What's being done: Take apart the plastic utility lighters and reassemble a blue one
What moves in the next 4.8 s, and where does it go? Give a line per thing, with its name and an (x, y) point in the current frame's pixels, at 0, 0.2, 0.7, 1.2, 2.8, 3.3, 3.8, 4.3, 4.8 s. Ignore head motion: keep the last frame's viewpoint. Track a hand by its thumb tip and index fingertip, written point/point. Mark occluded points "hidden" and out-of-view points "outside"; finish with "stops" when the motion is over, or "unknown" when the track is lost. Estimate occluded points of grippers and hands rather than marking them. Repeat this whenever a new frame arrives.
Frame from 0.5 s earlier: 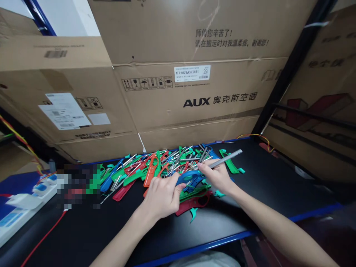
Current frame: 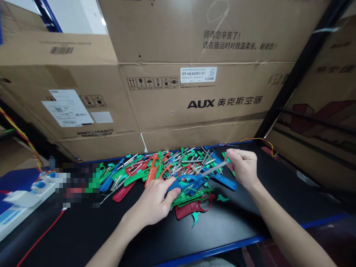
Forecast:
blue lighter body shell: (185, 183) (186, 179) (190, 180) (192, 183) hidden (128, 201) (177, 163) (184, 172) (183, 173)
metal lighter nozzle tube: (216, 168) (214, 163) (216, 162) (217, 163) hidden (170, 161) (197, 132) (212, 148) (213, 150)
left hand: (178, 187)/(174, 195) (176, 186)/(173, 188) (180, 189)/(177, 189) (184, 190)/(182, 190) unknown
right hand: (226, 152)/(233, 169) (226, 146)/(233, 165) (223, 146)/(232, 161) (224, 145)/(234, 159) unknown

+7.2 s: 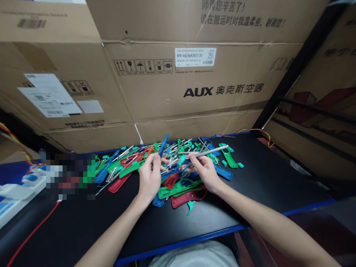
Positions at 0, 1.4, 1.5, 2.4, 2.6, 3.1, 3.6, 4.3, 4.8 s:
blue lighter body shell: (175, 171) (177, 163) (178, 163) (180, 163) (181, 163) (181, 166) (180, 171) (180, 167) (180, 167)
metal lighter nozzle tube: (214, 151) (219, 149) (221, 150) (218, 151) (218, 151) (218, 153) (220, 156) stops
left hand: (159, 154)/(165, 160) (176, 168)/(177, 162) (177, 168)/(178, 164) (170, 167)/(176, 162) (172, 168)/(175, 167) (175, 170)/(177, 169) (170, 169)/(173, 167) (177, 172)/(175, 165) (175, 170)/(175, 168)
right hand: (190, 157)/(186, 158) (196, 152)/(190, 153) (195, 153)/(190, 153) (194, 155)/(189, 155) (193, 155)/(189, 156) (192, 158)/(188, 158) (191, 161)/(187, 161) (193, 158)/(189, 157) (193, 158)/(188, 157)

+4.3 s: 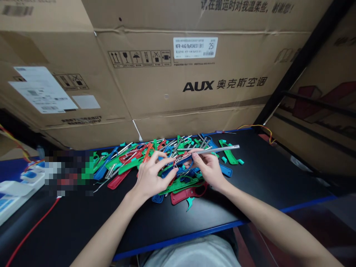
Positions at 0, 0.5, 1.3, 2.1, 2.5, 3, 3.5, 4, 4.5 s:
blue lighter body shell: (179, 163) (180, 163) (179, 172) (193, 149) (220, 141) (242, 147) (235, 150) (225, 139) (192, 158)
metal lighter nozzle tube: (221, 149) (222, 150) (219, 148) (233, 136) (246, 130) (257, 131) (248, 133) (252, 122) (218, 131)
left hand: (176, 168)/(174, 161) (174, 167)/(174, 164) (173, 163)/(174, 168) (163, 159)/(170, 152) (166, 161)/(169, 151) (168, 163)/(170, 153) (180, 172)/(183, 166) stops
right hand: (192, 154)/(188, 154) (192, 154)/(187, 153) (193, 152)/(187, 153) (210, 136)/(205, 137) (231, 131)/(227, 132) (245, 140)/(244, 140) (241, 143)/(240, 142) (238, 132)/(237, 133) (204, 148)/(201, 149)

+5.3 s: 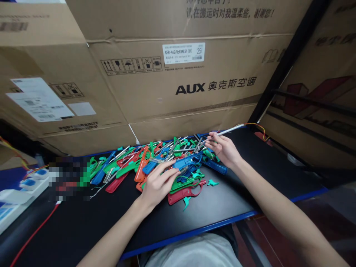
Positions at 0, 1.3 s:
metal lighter nozzle tube: (230, 131) (243, 131)
right hand: (213, 133)/(210, 134) (227, 136)/(229, 136)

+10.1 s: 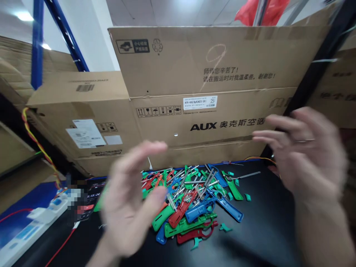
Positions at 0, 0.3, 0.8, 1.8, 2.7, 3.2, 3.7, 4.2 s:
blue lighter body shell: (199, 211) (199, 211) (195, 196) (186, 183) stops
metal lighter nozzle tube: (248, 175) (248, 175) (248, 174) (254, 175) (256, 176) (257, 175) stops
blue lighter shell half: (230, 209) (230, 209) (230, 209) (230, 209) (231, 210) (216, 214) (219, 214) (216, 211)
green lighter shell half: (185, 227) (185, 227) (179, 213) (168, 206) (169, 213) stops
left hand: (175, 190)/(178, 167) (225, 247)/(226, 234) (220, 226)/(219, 213) (198, 202)/(205, 202) (225, 228)/(231, 216) (227, 236)/(221, 231) (219, 226)/(226, 222) (215, 219)/(222, 211)
right hand: (262, 152)/(266, 127) (245, 165)/(237, 160) (241, 178)/(237, 177) (244, 172)/(242, 172) (242, 176)/(240, 175) (243, 174)/(242, 173) (224, 183)/(227, 181) (232, 173)/(228, 170)

